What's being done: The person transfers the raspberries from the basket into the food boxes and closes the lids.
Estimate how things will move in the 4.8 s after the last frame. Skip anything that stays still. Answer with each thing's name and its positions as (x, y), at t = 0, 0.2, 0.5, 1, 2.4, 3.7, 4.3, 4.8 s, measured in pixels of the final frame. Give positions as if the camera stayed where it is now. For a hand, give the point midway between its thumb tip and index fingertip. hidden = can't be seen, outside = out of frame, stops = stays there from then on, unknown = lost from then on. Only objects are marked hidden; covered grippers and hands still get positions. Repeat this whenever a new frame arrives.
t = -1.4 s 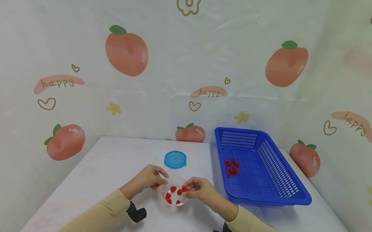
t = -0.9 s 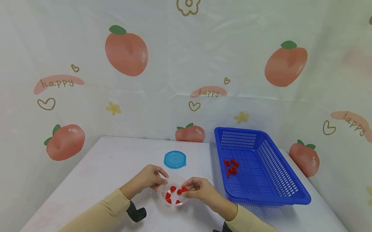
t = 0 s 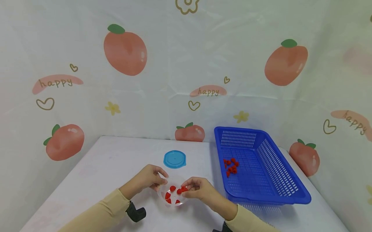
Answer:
red raspberry: (184, 189) (184, 189) (184, 189) (181, 196) stops
right hand: (179, 193) (179, 193) (179, 193) (180, 192) (185, 186) (236, 144) (239, 161) (237, 166)

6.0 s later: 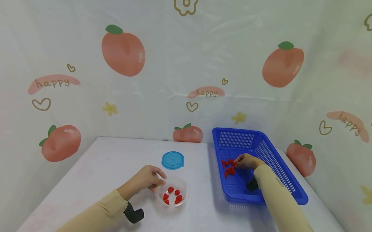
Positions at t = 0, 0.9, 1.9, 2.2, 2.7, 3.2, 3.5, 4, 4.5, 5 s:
red raspberry: (235, 164) (235, 156) (232, 140) (229, 141) (217, 149) (193, 171) (185, 181) (184, 184) stops
right hand: (235, 168) (234, 159) (230, 143) (227, 144) (215, 153) (189, 174) (181, 184) (180, 186) stops

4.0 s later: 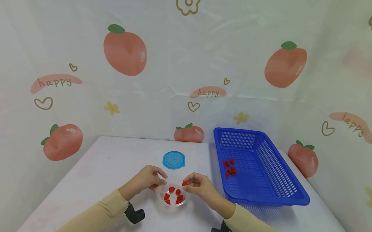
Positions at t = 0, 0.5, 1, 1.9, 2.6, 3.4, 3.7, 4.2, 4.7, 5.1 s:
red raspberry: (185, 184) (184, 184) (183, 184) (182, 186) (182, 187) (171, 198) stops
right hand: (181, 186) (181, 187) (180, 188) (179, 189) (179, 190) (180, 190) (180, 190) (180, 190) (182, 188) (204, 161)

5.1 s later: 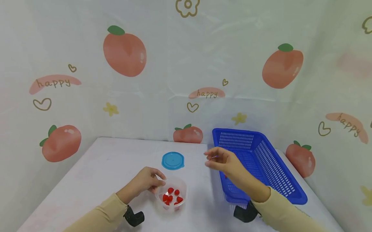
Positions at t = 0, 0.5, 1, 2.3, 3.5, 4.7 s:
red raspberry: (232, 169) (232, 169) (232, 169) (232, 169) (234, 150) (213, 155)
right hand: (203, 161) (226, 141) (231, 163) (233, 172) (232, 153) (210, 160)

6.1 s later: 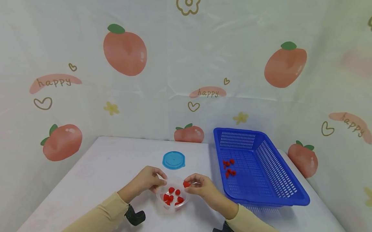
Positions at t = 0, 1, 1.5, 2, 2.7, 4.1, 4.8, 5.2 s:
red raspberry: (187, 184) (183, 187) (183, 187) (183, 187) (184, 186) (183, 187) (171, 194) (171, 194)

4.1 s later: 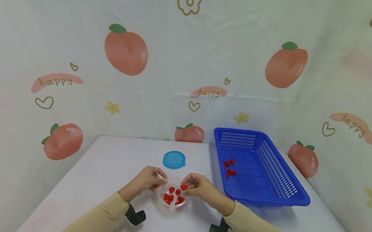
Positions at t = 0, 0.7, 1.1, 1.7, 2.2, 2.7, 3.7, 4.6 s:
red raspberry: (184, 187) (171, 193) stops
right hand: (181, 190) (181, 190) (181, 189) (182, 188) (206, 162) (237, 130) (234, 159) (233, 165)

